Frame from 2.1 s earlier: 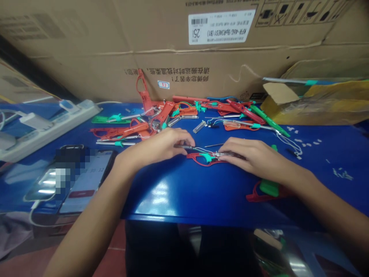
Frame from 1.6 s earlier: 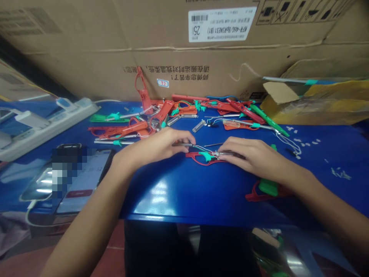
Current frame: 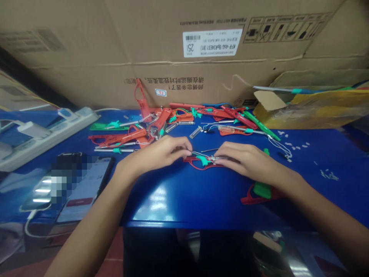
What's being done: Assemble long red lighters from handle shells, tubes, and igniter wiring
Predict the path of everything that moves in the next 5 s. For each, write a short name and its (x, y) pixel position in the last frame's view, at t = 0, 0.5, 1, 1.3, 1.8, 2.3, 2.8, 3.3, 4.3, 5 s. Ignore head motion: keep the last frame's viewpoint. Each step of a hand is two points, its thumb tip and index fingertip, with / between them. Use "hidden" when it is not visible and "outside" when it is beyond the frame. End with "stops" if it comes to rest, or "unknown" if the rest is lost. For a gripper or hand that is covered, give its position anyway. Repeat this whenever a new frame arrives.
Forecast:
red lighter body with metal tube and green trigger: (203, 161) (204, 164) (205, 169) (200, 167) (201, 165) (202, 161) (201, 161) (203, 161) (210, 161) (210, 161)
left hand: (191, 155)/(192, 154) (190, 158)/(192, 160) (192, 170)/(192, 171) (193, 169)/(193, 170) (190, 166)/(192, 165) (192, 163)/(197, 160) (192, 162)/(195, 159) (192, 162)/(195, 160) (212, 171)/(209, 156) (212, 169)/(209, 157)
right hand: (219, 162)/(215, 160) (219, 159)/(214, 156) (217, 171)/(209, 159) (209, 177)/(200, 171) (210, 173)/(206, 169) (210, 169)/(207, 164) (211, 168)/(208, 165) (213, 172)/(208, 165) (227, 161)/(223, 161) (229, 159)/(225, 159)

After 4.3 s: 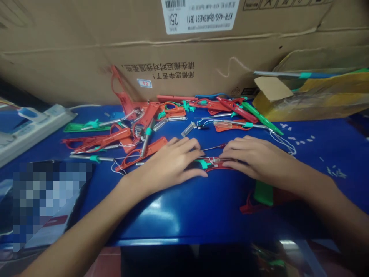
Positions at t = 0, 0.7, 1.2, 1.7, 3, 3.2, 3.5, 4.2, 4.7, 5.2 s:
left hand: (207, 176)/(204, 157) (207, 173)/(204, 159) (207, 173)/(203, 161) (207, 173)/(202, 159) (207, 175)/(201, 159) (208, 175)/(201, 160) (207, 175)/(202, 159) (207, 174)/(196, 158) (207, 175)/(192, 158) (205, 173)/(190, 159)
right hand: (224, 163)/(220, 162) (226, 161)/(221, 160) (224, 162)/(218, 159) (229, 157)/(218, 158) (223, 159)/(217, 159) (220, 162)/(215, 161) (217, 162)/(217, 159) (217, 162)/(215, 158) (212, 161)/(215, 158) (211, 161)/(213, 158)

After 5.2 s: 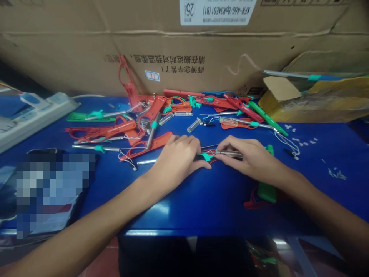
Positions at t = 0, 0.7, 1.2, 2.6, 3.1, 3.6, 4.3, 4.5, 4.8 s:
left hand: (209, 168)/(195, 155) (210, 168)/(195, 154) (211, 167)/(208, 150) (210, 170)/(215, 156) (210, 169)/(214, 156) (210, 169)/(217, 155) (212, 169)/(214, 154) (211, 169)/(213, 152) (210, 169)/(211, 152)
right hand: (217, 157)/(219, 155) (221, 151)/(216, 154) (222, 150)/(215, 153) (223, 155)/(215, 153) (224, 153)/(214, 153) (224, 155)/(217, 154) (225, 156)/(216, 152) stops

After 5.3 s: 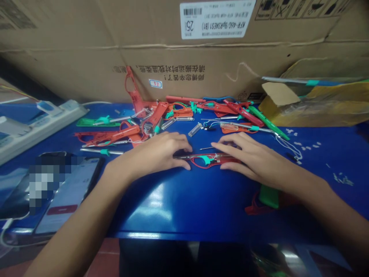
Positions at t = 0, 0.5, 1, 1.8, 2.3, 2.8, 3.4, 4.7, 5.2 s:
red lighter body with metal tube and green trigger: (206, 160) (203, 161) (208, 159) (215, 153) (215, 151) (213, 152) (214, 157) (211, 160) (212, 161)
red handle cover shell: (270, 205) (270, 205) (270, 205) (270, 205) (281, 174) (280, 150) (246, 143) (226, 161) (227, 162)
green handle shell: (269, 193) (269, 193) (269, 193) (269, 193) (267, 157) (269, 150) (271, 141) stops
left hand: (190, 168)/(192, 154) (188, 158)/(191, 161) (195, 155)/(193, 159) (199, 149)/(196, 154) (201, 150)/(197, 152) (199, 151)/(195, 153) (199, 156)/(196, 157) (193, 160)/(194, 158) (196, 161)/(195, 160)
right hand: (222, 165)/(210, 146) (216, 169)/(201, 160) (217, 166)/(205, 152) (250, 168)/(247, 163) (249, 166)/(253, 159) (261, 146)/(256, 148) (230, 148)/(227, 129) (229, 167)/(221, 155) (232, 166)/(223, 158)

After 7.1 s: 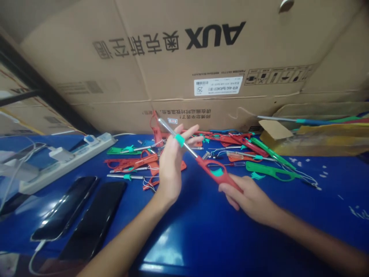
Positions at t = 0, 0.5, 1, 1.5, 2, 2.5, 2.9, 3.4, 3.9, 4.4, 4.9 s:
red lighter body with metal tube and green trigger: (214, 171) (222, 165) (223, 162) (230, 166) (233, 171) (238, 170) (241, 170) (241, 172) (242, 175) (241, 176) (242, 179)
red handle cover shell: (225, 178) (233, 173) (236, 169) (240, 172) (242, 176) (246, 175) (248, 175) (249, 174) (248, 176) (247, 177) (257, 201)
left hand: (178, 136)/(188, 125) (203, 147)/(206, 151) (205, 148)/(210, 144) (222, 162)/(221, 154) (225, 165)/(223, 161) (220, 161)/(220, 157) (216, 157)/(222, 157) (231, 173)/(233, 169) (233, 180)/(234, 175) (233, 183)/(236, 176) (222, 164)/(223, 175)
right hand: (220, 183)/(228, 197) (225, 178)/(235, 188) (228, 175)/(231, 174) (234, 173)/(229, 159) (235, 175)/(227, 163) (231, 175)/(230, 164) (232, 185)/(230, 162) (237, 179)/(237, 173) (238, 183)/(236, 168) (239, 181)/(239, 180) (233, 177)/(237, 194)

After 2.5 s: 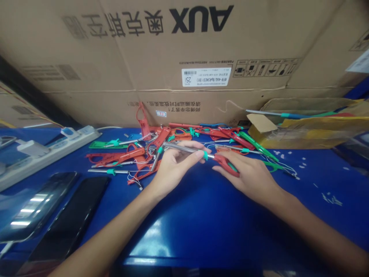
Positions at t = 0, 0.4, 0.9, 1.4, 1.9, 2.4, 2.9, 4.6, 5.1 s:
red lighter body with metal tube and green trigger: (222, 162) (224, 161) (224, 164) (225, 167) (224, 167) (225, 171) (225, 177) (208, 162) (208, 161)
red handle cover shell: (229, 166) (231, 166) (232, 165) (231, 167) (229, 168) (237, 191) (240, 196) (215, 181) (203, 177)
left hand: (204, 153)/(205, 149) (200, 148)/(206, 149) (214, 164)/(216, 160) (216, 172)/(217, 167) (216, 174)/(218, 167) (206, 155)/(207, 167) (215, 164)/(216, 168) (218, 165)/(227, 168) (220, 161)/(218, 172)
right hand: (216, 167)/(216, 157) (216, 177)/(216, 155) (220, 170)/(221, 165) (221, 174)/(221, 160) (222, 172)/(223, 171) (216, 169)/(221, 185) (214, 168)/(217, 172) (209, 180)/(213, 200) unknown

